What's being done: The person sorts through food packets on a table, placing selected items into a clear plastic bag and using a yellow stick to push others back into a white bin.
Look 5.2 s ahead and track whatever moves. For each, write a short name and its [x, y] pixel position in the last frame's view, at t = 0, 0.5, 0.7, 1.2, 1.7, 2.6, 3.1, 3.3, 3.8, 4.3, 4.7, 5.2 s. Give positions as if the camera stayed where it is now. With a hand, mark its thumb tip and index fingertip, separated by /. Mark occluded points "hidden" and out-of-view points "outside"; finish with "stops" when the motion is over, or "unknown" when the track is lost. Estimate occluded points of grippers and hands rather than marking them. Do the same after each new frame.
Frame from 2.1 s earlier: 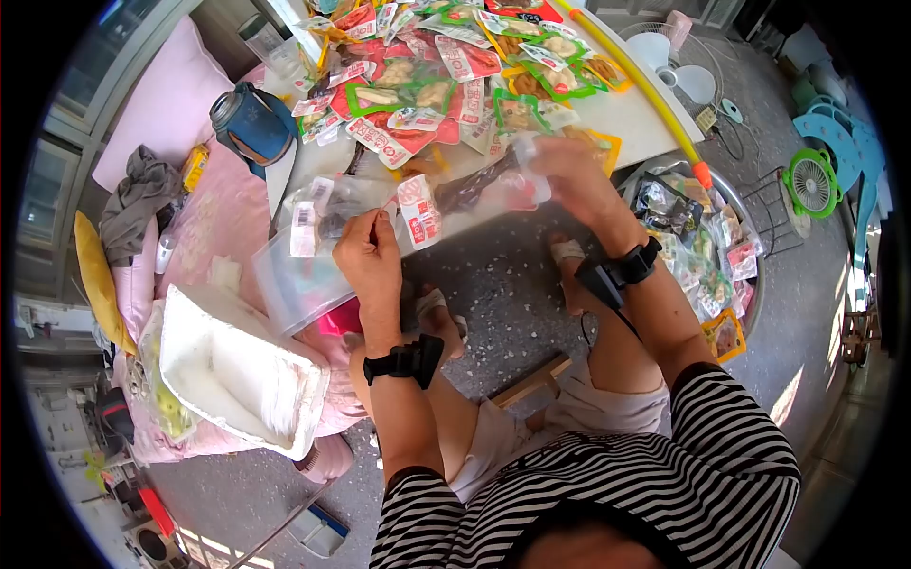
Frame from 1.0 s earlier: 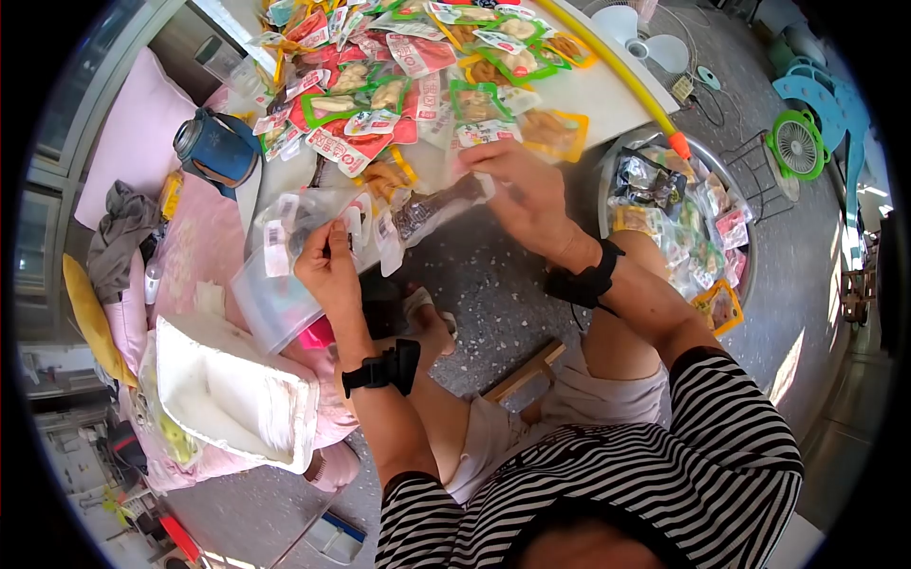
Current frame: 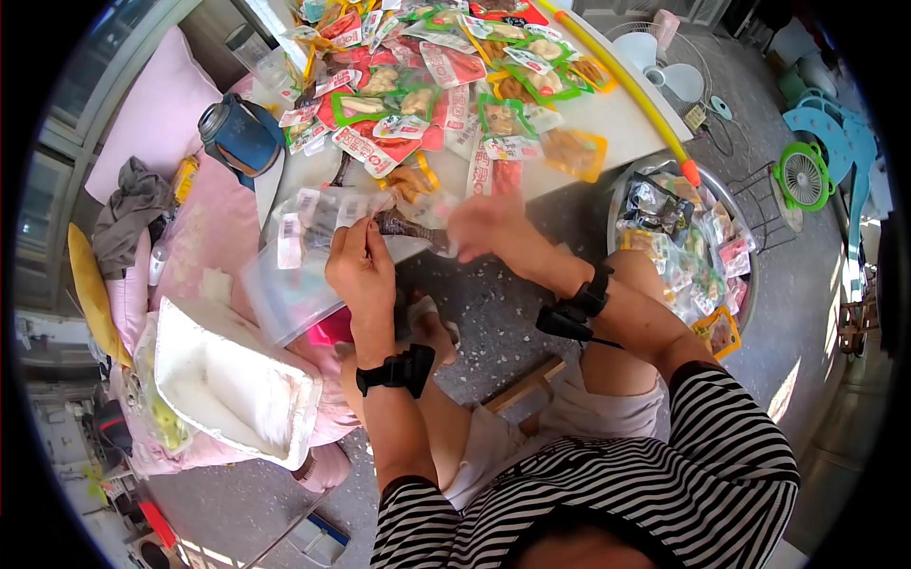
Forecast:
clear plastic zip bag: [325, 225] [327, 227] [328, 227] [329, 229] [342, 225] [482, 386] [608, 382] [653, 311] [722, 274] [697, 235] stops
dark meat snack packet with red-white label: [394, 223] [343, 226] [333, 225] [336, 226] [352, 221] [515, 412] [649, 410] [687, 335] [738, 284] [730, 267] hidden hidden
left hand: [370, 228]/[368, 217] [377, 232]/[376, 221] [379, 232]/[380, 220] [389, 235]/[377, 220] [400, 261]/[387, 214] [491, 373]/[496, 360] [544, 377]/[547, 350] [523, 369]/[527, 348] [508, 351]/[511, 338] [490, 348]/[495, 337] [403, 325]/[404, 312] [349, 280]/[335, 275]
right hand: [455, 229]/[452, 225] [396, 224]/[395, 219] [378, 228]/[373, 223] [415, 191]/[415, 181] [396, 174]/[389, 175] [528, 437]/[531, 366] [680, 375]/[668, 389] [709, 339]/[695, 346] [735, 303]/[728, 301] [670, 274]/[662, 273] [683, 164]/[639, 156] [404, 187]/[396, 202]

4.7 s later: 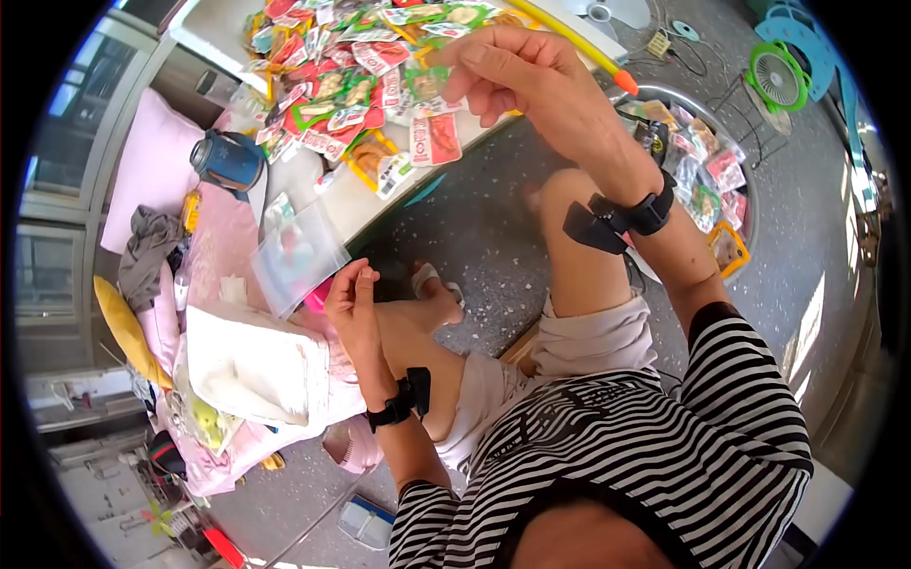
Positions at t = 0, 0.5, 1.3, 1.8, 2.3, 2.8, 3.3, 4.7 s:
clear plastic zip bag: [299, 259] [287, 261] [283, 254] [314, 176] [302, 197] [311, 224] [298, 214] [325, 203]
left hand: [364, 270]/[365, 260] [326, 249]/[315, 247] [298, 247]/[301, 248] [352, 182]/[352, 187] [339, 204]/[338, 211] [285, 226]/[286, 231] [303, 223]/[300, 218] [362, 203]/[360, 192]
right hand: [472, 53]/[442, 66] [339, 160]/[339, 174] [350, 177]/[354, 188] [345, 170]/[354, 184] [333, 187]/[339, 205] [347, 213]/[362, 221] [385, 204]/[366, 170] [395, 145]/[400, 159]

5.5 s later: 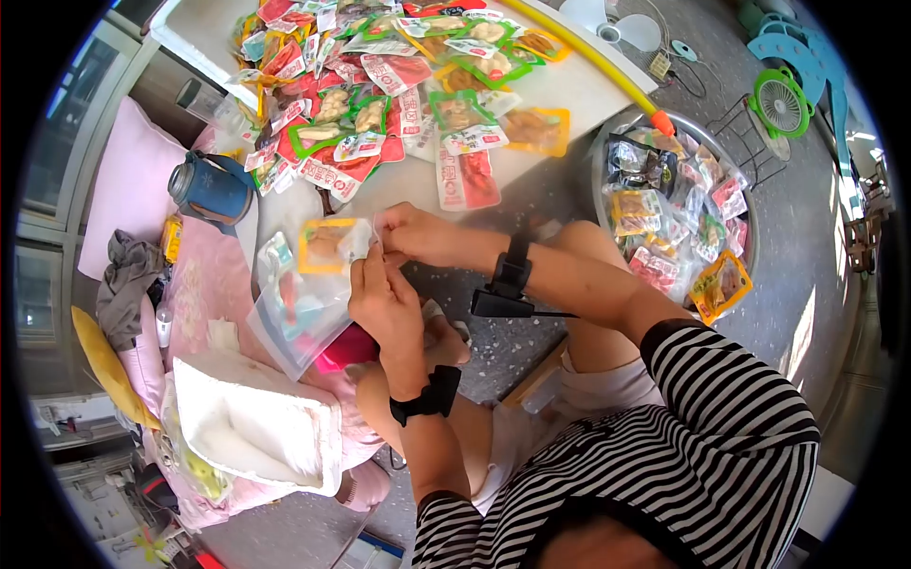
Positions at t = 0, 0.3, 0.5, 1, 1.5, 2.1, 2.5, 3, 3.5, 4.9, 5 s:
yellow snack packet: [333, 245] [337, 240] [344, 236] [355, 230] [339, 239] [325, 248] [322, 249] [316, 248] [314, 245] [329, 232] [326, 236]
yellow snack packet: [534, 131] [534, 131] [534, 131] [555, 131] [465, 197] [435, 176] [415, 208] [401, 227] [335, 262] [326, 254] [325, 257]
left hand: [384, 264]/[380, 243] [376, 256]/[372, 244] [377, 256]/[373, 241] [377, 252]/[373, 240] [370, 254]/[366, 243] [365, 256]/[362, 244] [363, 258]/[361, 247] [363, 260]/[360, 250] [371, 257]/[368, 247] [360, 257]/[357, 247] [362, 257]/[357, 248]
right hand: [380, 243]/[372, 246] [408, 218]/[404, 222] [487, 125]/[490, 121] [560, 130]/[565, 122] [483, 180]/[482, 183] [426, 216]/[417, 194] [418, 243]/[416, 234] [409, 218]/[415, 220] [370, 243]/[373, 265] [497, 100]/[519, 103] [493, 99]/[514, 101]

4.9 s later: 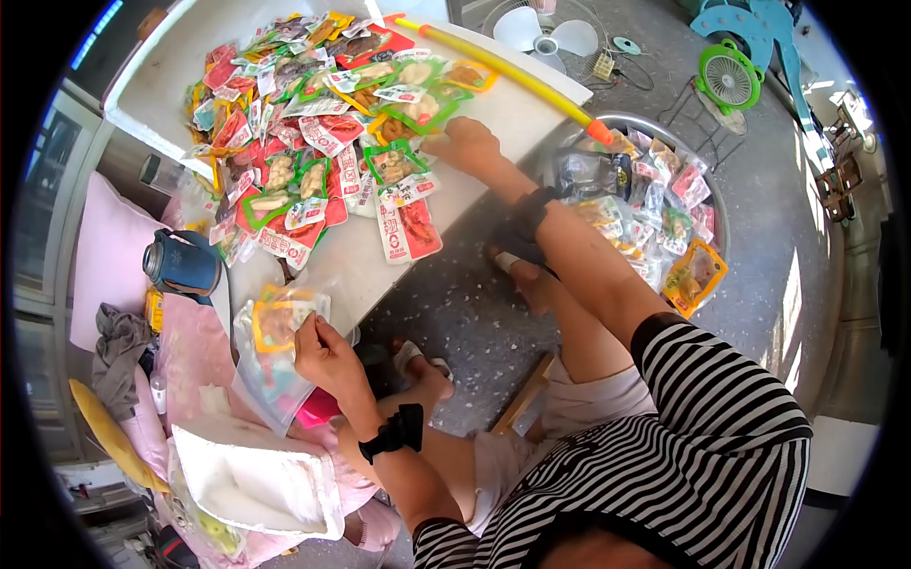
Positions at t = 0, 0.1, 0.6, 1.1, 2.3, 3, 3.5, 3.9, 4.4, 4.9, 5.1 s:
clear plastic zip bag: [285, 321] [285, 324] [284, 322] [286, 322] [288, 322] [291, 327] [292, 329] [290, 328] [287, 317] [258, 320] [338, 218]
yellow snack packet: [279, 309] [279, 312] [280, 309] [281, 309] [281, 306] [280, 309] [285, 308] [282, 308] [285, 304] [492, 275] [561, 267]
yellow snack packet: [286, 323] [287, 325] [286, 324] [287, 324] [288, 321] [286, 323] [288, 323] [287, 324] [284, 319] [491, 285] [560, 273]
yellow snack packet: [393, 129] [393, 129] [393, 129] [395, 128] [341, 292] [287, 341] [289, 342] [293, 339] [293, 333] [508, 291] [572, 277]
left hand: [317, 321]/[314, 312] [319, 321]/[314, 313] [320, 323]/[315, 314] [321, 323]/[317, 313] [315, 327]/[308, 316] [312, 330]/[306, 320] [331, 334]/[323, 324] [369, 332]/[344, 326] [334, 334]/[338, 337] [309, 367]/[278, 365] [311, 359]/[285, 353]
right hand: [427, 145]/[451, 142] [424, 145]/[447, 141] [436, 113]/[443, 123] [426, 149]/[433, 140] [349, 280]/[338, 270] [324, 331]/[333, 329] [338, 282]/[331, 268] [342, 270]/[343, 266] [323, 277]/[350, 293] [265, 302]/[274, 295] [440, 186]/[424, 197]

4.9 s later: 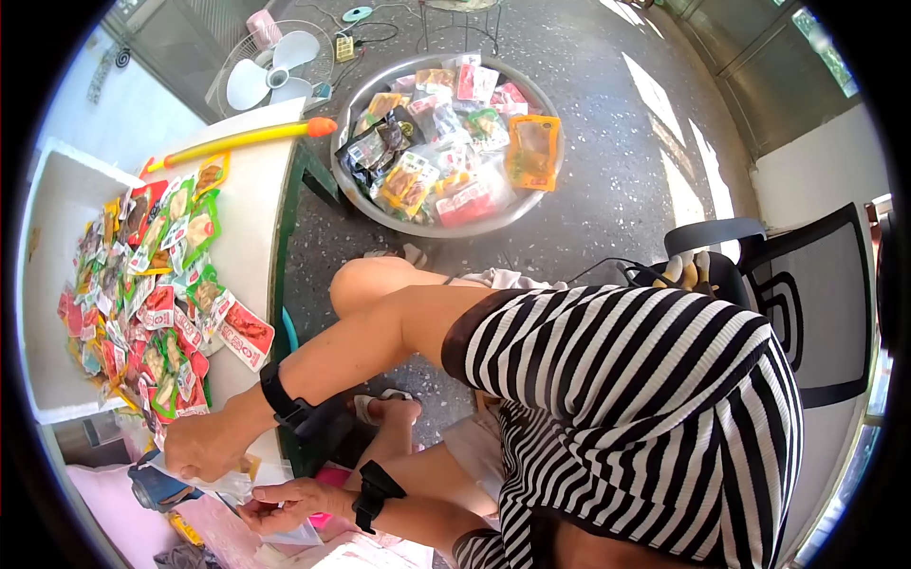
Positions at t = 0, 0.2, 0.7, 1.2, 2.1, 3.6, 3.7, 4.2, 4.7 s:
clear plastic zip bag: [221, 481] [186, 379] [482, 154] stops
yellow snack packet: [337, 311] [388, 253] [487, 156] hidden hidden hidden hidden hidden hidden
yellow snack packet: [342, 319] [392, 259] [487, 157] hidden hidden hidden hidden hidden hidden
yellow snack packet: [349, 323] [397, 263] [488, 159] hidden hidden hidden hidden hidden hidden
clear plastic zip bag: [281, 520] [281, 520] [281, 520] [281, 520] [281, 515] [243, 455] [248, 449] [243, 463] [245, 460]
red and white snack packet: [194, 414] [194, 414] [194, 414] [194, 414] [194, 414] [194, 414] [194, 414] [194, 414] [235, 380]
left hand: [250, 492]/[239, 504] [247, 486]/[235, 493] [244, 458]/[236, 458] [243, 466]/[236, 468] [259, 467]/[258, 470] [244, 462]/[240, 464] [256, 446]/[246, 451] [257, 469]/[248, 468] [257, 462]/[251, 464]
right hand: [194, 470]/[196, 461] [154, 352]/[162, 360] [548, 149]/[552, 151] [286, 234]/[285, 242] [240, 428]/[251, 428] [240, 413]/[246, 405] [243, 412]/[247, 405] [189, 411]/[201, 418] [213, 377]/[216, 371]

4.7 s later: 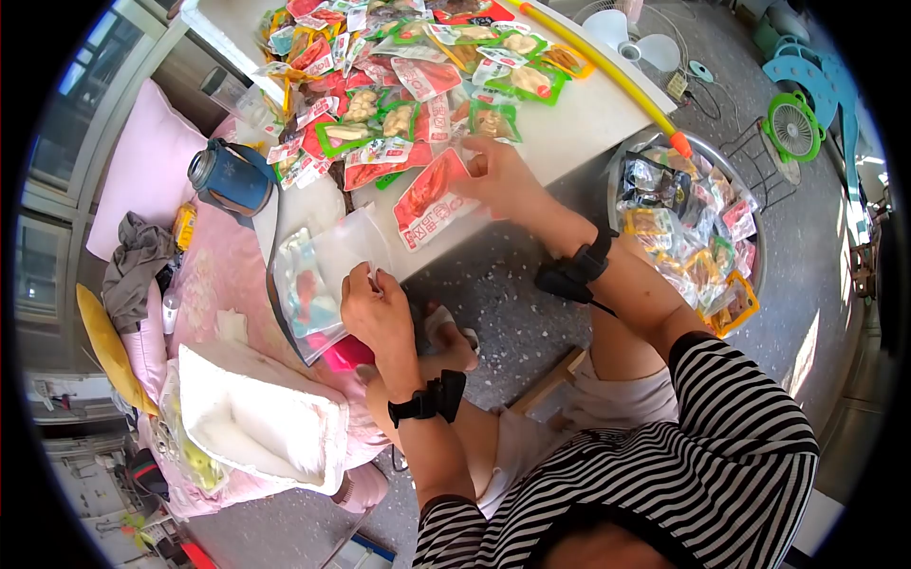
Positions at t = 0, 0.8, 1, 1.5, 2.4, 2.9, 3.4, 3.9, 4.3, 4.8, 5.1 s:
clear plastic zip bag: [350, 256] [357, 258] [357, 252] [355, 258] [360, 267] [364, 266] [361, 265] [363, 274] stops
red and white snack packet: [433, 199] [438, 205] [402, 233] [353, 247] [356, 257] [362, 256] [355, 255] [351, 259] [355, 260] [361, 257] [362, 256]
red and white snack packet: [493, 184] [493, 184] [493, 184] [493, 184] [418, 211] [452, 191] [430, 220] [371, 268] [356, 285] stops
left hand: [378, 274]/[370, 270] [410, 254]/[401, 238] [409, 252]/[401, 232] [417, 257]/[410, 236] [416, 272]/[407, 262] [411, 264]/[410, 260] [414, 258]/[412, 246] [412, 259]/[411, 252] [398, 258]/[399, 254] [415, 260]/[404, 249] [416, 260]/[407, 246]
right hand: [453, 181]/[455, 179] [462, 190]/[447, 192] [430, 217]/[413, 216] [410, 240]/[405, 248] [459, 184]/[456, 188] [501, 179]/[507, 187] [470, 211]/[472, 219] [421, 248]/[432, 263] [412, 273]/[426, 283] [507, 206]/[538, 210] [513, 212]/[526, 213]

